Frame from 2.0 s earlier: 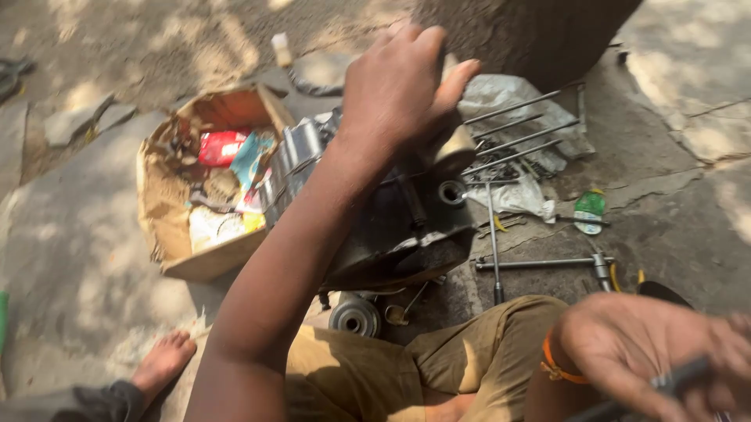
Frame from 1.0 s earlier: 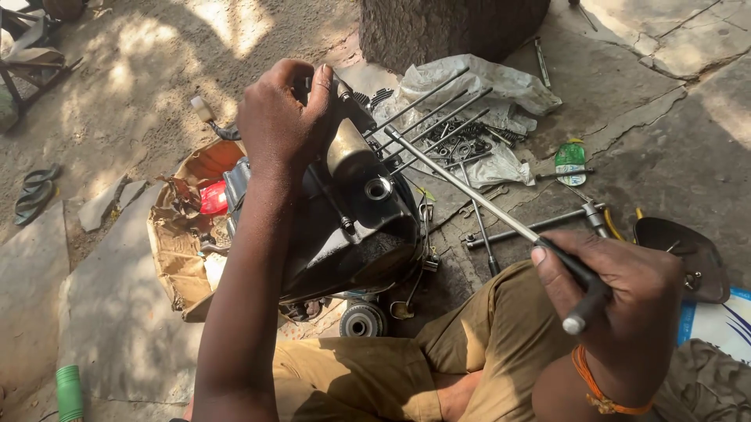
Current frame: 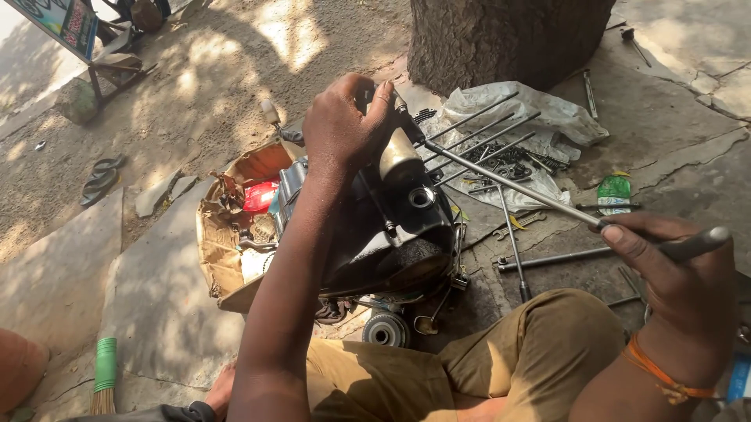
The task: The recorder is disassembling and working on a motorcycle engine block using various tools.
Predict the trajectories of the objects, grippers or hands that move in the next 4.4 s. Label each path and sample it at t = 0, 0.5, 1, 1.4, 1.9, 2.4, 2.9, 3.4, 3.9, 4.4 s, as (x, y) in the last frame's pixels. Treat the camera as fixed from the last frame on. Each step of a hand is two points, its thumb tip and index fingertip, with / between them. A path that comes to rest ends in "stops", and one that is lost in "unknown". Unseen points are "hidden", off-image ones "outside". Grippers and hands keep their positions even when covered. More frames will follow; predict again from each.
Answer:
T-handle socket wrench with black grip: (540, 198) (546, 192) (546, 191) (532, 207) (506, 225) (499, 223) (493, 224) (495, 225) (521, 223) (511, 218)
right hand: (612, 230)/(612, 227) (596, 222)/(609, 213) (608, 208)/(604, 216) (578, 230)/(587, 224) (541, 267)/(561, 256) (541, 261)/(560, 251) (526, 261)/(547, 252) (528, 263)/(540, 244) (571, 261)/(588, 248) (551, 257)/(567, 245)

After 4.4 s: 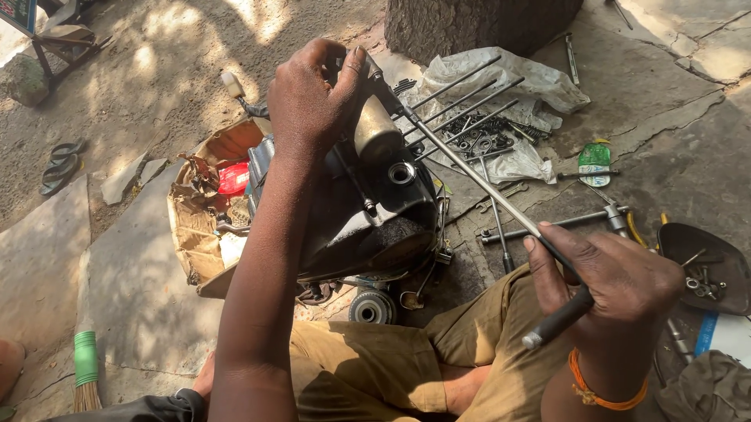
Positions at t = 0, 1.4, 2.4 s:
T-handle socket wrench with black grip: (493, 193) (471, 195) (476, 196)
right hand: (534, 233)/(551, 220) (502, 267)/(509, 216) (527, 269)/(532, 275)

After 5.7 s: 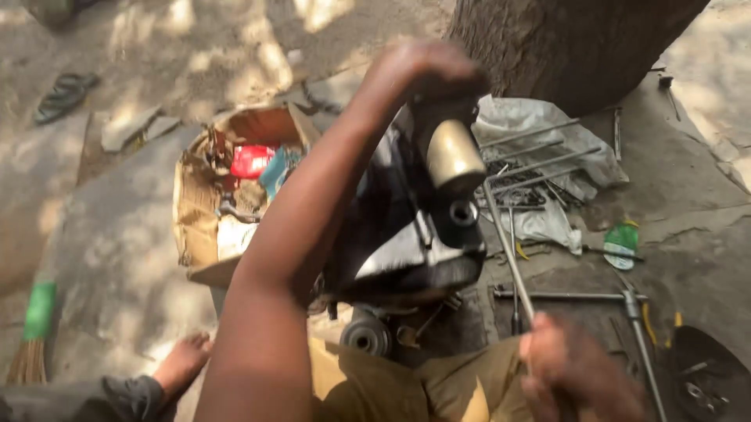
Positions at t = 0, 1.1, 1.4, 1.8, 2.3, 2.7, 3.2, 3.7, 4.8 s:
T-handle socket wrench with black grip: (513, 264) (494, 268) (472, 258) (468, 247) (464, 252) (469, 237) (465, 258) (523, 284) (574, 202)
black motorcycle engine block: (399, 211) (401, 182) (397, 182) (397, 181) (397, 183) (402, 184) (403, 203) (400, 186) (382, 179)
left hand: (465, 99)/(452, 101) (471, 41)/(460, 51) (458, 55)/(474, 48) (454, 54)/(472, 45) (463, 54)/(466, 55) (471, 43)/(459, 52) (470, 89)/(475, 83) (464, 28)/(463, 7) (472, 89)/(492, 70)
right hand: (536, 418)/(543, 401) (518, 364)/(532, 339) (494, 341)/(504, 310) (498, 337)/(507, 305) (488, 329)/(501, 309) (501, 322)/(519, 345) (500, 335)/(512, 358) (549, 370)/(569, 358) (626, 295)/(649, 267)

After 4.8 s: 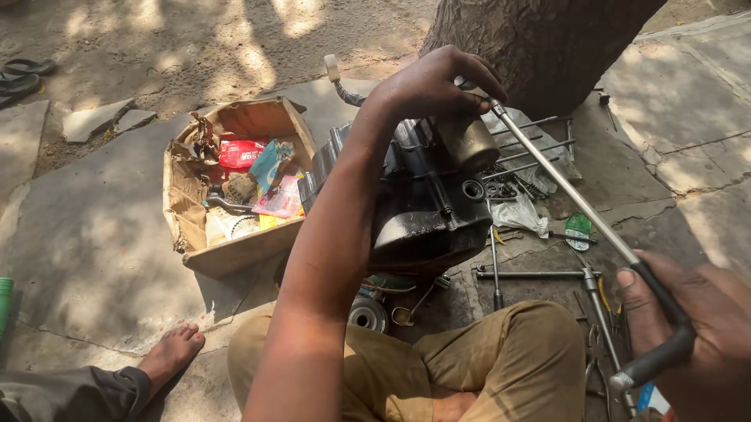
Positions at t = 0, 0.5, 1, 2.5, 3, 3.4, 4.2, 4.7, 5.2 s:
T-handle socket wrench with black grip: (581, 205) (563, 216) (547, 201) (561, 212) (533, 211) (533, 198) (547, 210) (554, 212) (544, 210)
left hand: (490, 111)/(505, 96) (487, 110)/(502, 99) (489, 102)/(493, 93) (506, 84)/(467, 84) (496, 86)/(464, 73) (500, 90)/(461, 87) (507, 89)/(469, 89) (510, 90)/(476, 79) (509, 99)/(480, 78)
right hand: (625, 275)/(640, 254) (606, 293)/(614, 261) (593, 295)/(604, 264) (587, 269)/(606, 271) (534, 292)/(552, 239) (535, 332)/(570, 338) (569, 267)/(583, 270) (576, 266)/(588, 277) (553, 279)/(564, 296)

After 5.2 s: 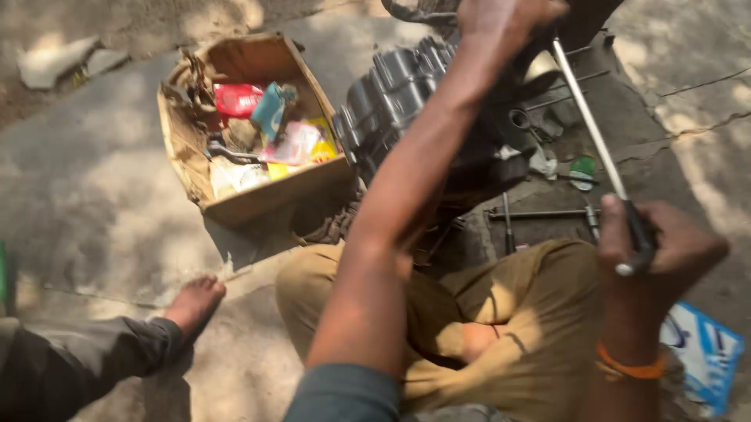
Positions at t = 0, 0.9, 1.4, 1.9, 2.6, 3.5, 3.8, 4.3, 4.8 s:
T-handle socket wrench with black grip: (598, 143) (566, 184) (568, 178) (506, 206) (614, 118) (533, 137) (528, 127) stops
black motorcycle engine block: (434, 123) (440, 133) (480, 108) stops
left hand: (540, 45)/(507, 24) (532, 29)/(513, 13) (591, 67)/(582, 1) (573, 53)/(555, 43) (580, 59)/(557, 43) (587, 44)/(546, 64) (581, 42)/(542, 64) (582, 39)/(537, 69) (580, 40)/(547, 45)
right hand: (610, 207)/(616, 224) (650, 222)/(644, 229) (649, 192)/(626, 210) (591, 144)/(567, 158) (633, 157)/(617, 145) (568, 178)/(565, 168) (558, 176)/(560, 163) (550, 177)/(556, 162) (547, 176)/(551, 160)

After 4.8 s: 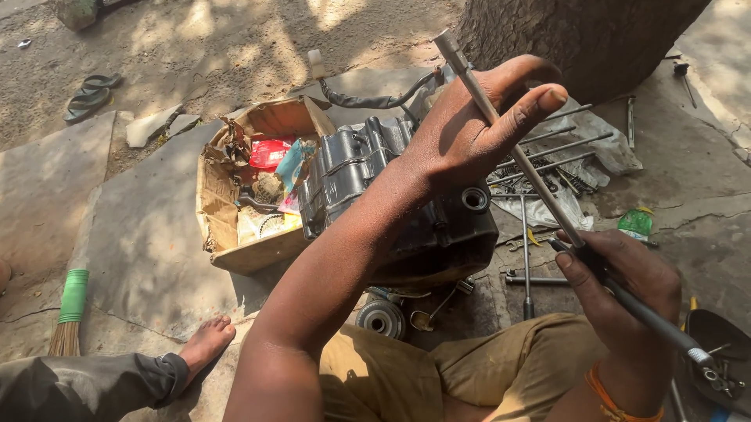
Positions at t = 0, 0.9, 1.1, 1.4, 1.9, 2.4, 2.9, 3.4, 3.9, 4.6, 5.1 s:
T-handle socket wrench with black grip: (537, 184) (495, 184) (524, 179) (525, 180) (527, 178) (719, 204) (679, 178) (596, 198) (571, 271) (578, 188) (715, 181)
left hand: (557, 101)/(546, 92) (522, 108)/(513, 117) (525, 100)/(515, 107) (545, 97)/(525, 116) (550, 92)/(526, 119) (426, 67)/outside (426, 55)/outside (506, 38)/(482, 14) (519, 87)/(480, 66) (509, 86)/(482, 61) (512, 81)/(479, 30)
right hand: (563, 258)/(570, 238) (539, 258)/(545, 241) (542, 262)/(545, 243) (553, 261)/(558, 239) (555, 259)/(561, 237) (666, 297)/(658, 286) (664, 316)/(650, 300) (632, 342)/(630, 323) (608, 345)/(614, 338) (622, 274)/(633, 269) (673, 320)/(662, 307)

